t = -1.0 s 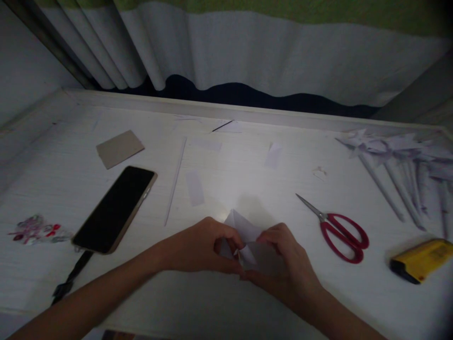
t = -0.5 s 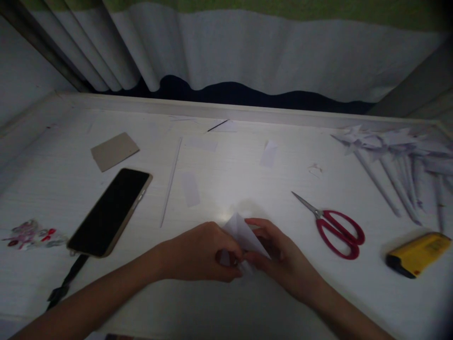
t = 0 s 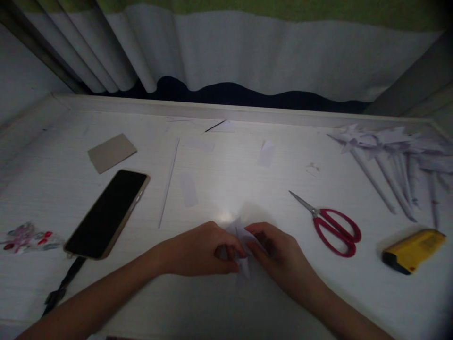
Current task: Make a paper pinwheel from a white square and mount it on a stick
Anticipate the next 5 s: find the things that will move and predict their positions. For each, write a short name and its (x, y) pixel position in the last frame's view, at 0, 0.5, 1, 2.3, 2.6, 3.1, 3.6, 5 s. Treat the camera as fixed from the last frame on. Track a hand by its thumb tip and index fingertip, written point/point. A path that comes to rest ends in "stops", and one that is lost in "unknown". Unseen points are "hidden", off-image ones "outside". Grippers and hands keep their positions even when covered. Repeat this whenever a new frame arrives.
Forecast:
white paper pinwheel: (239, 248) (238, 253) (236, 263) (236, 260) (237, 264) (239, 249) (241, 249) (238, 252)
left hand: (239, 271)/(244, 265) (239, 271)/(241, 269) (236, 275)/(237, 275) (236, 281)/(242, 271) (235, 278)/(236, 270) (240, 270)/(229, 264) (236, 242)/(233, 239) (245, 241)/(244, 222)
right hand: (252, 243)/(246, 234) (253, 243)/(240, 241) (249, 258)/(235, 252) (247, 254)/(239, 255) (248, 260)/(238, 261) (248, 275)/(239, 255) (251, 276)/(244, 270) (249, 279)/(243, 280)

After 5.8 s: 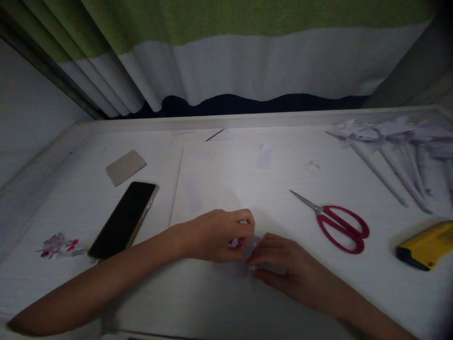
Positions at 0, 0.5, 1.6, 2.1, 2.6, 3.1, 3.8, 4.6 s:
white paper pinwheel: (245, 260) (231, 283) (230, 298) stops
left hand: (237, 249)/(239, 250) (232, 279)/(229, 274) (228, 274)/(235, 288) (229, 274)/(233, 289) (228, 275)/(231, 289) (229, 273)/(233, 285) (232, 274)/(238, 288) (231, 274)/(237, 289)
right hand: (255, 277)/(245, 272) (248, 301)/(240, 292) (242, 312)/(237, 300) (240, 306)/(237, 298) (236, 303)/(236, 297) (240, 306)/(240, 298) (239, 304)/(238, 296) (237, 302)/(236, 295)

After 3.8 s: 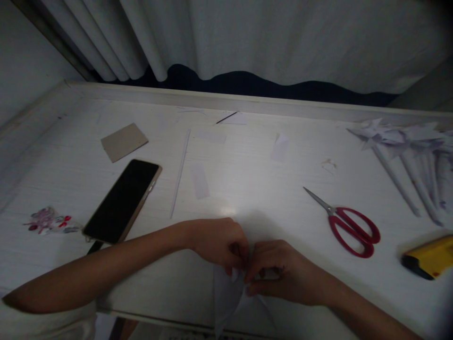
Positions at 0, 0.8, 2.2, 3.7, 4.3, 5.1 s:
white paper pinwheel: (238, 287) (238, 289) (238, 286) (245, 268) (255, 263) (256, 238)
left hand: (239, 266)/(246, 281) (238, 266)/(244, 282) (244, 263)/(253, 264) (256, 252)/(263, 246) (264, 249)/(272, 245) (244, 222)/(244, 216)
right hand: (247, 297)/(245, 289) (245, 296)/(244, 288) (245, 289)/(251, 277) (249, 266)/(258, 250) (256, 264)/(263, 248) (273, 251)/(278, 238)

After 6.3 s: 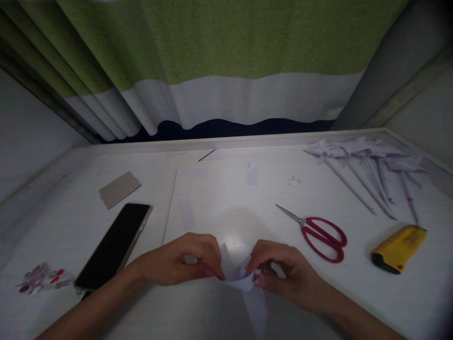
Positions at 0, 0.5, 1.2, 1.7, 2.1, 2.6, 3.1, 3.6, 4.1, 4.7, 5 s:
white paper pinwheel: (242, 280) (238, 278) (236, 283) (231, 278) (228, 285) (225, 293) (224, 295) (223, 296) stops
left hand: (217, 273)/(226, 285) (215, 266)/(218, 284) (228, 280)/(235, 284) (220, 283)/(230, 282) (218, 281)/(229, 285) (218, 282)/(227, 288) (216, 281)/(220, 287) (214, 281)/(221, 289) (215, 281)/(219, 292) (216, 281)/(222, 290) (217, 280)/(223, 289)
right hand: (254, 284)/(248, 277) (254, 293)/(247, 288) (245, 287)/(239, 280) (242, 285)/(238, 280) (239, 284)/(233, 284) (233, 287)/(230, 291) (234, 288)/(232, 291) (230, 288)/(229, 293) (229, 289)/(225, 292) stops

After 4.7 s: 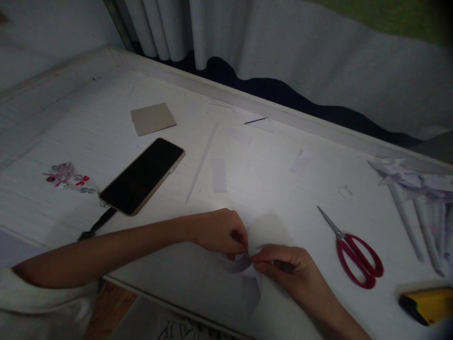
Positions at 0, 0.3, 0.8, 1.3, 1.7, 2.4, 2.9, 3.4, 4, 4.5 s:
left hand: (242, 251)/(245, 261) (242, 250)/(246, 260) (239, 249)/(244, 261) (239, 248)/(242, 263) (243, 251)/(248, 260) (240, 255)/(246, 261) (245, 253)/(246, 262) (245, 252)/(246, 263) (243, 250)/(246, 263) (251, 253)/(253, 262)

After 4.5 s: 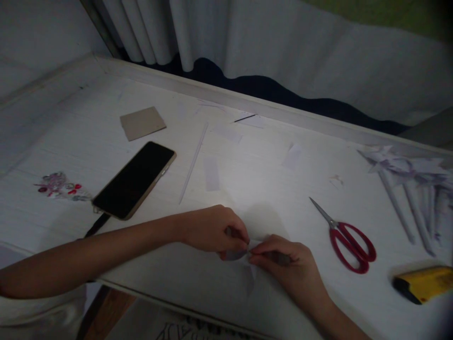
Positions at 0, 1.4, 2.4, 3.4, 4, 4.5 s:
white paper pinwheel: (244, 257) (275, 242) (270, 239) (264, 236) (254, 235) (241, 229)
left hand: (243, 247)/(246, 256) (267, 237)/(259, 198) (278, 255)/(281, 233) (274, 251)/(276, 214) (264, 250)/(269, 210) (249, 246)/(253, 206)
right hand: (249, 257)/(252, 257) (281, 251)/(289, 249) (283, 254)/(289, 254) (295, 258)/(289, 247) (277, 236)/(271, 241) (258, 237)/(258, 239)

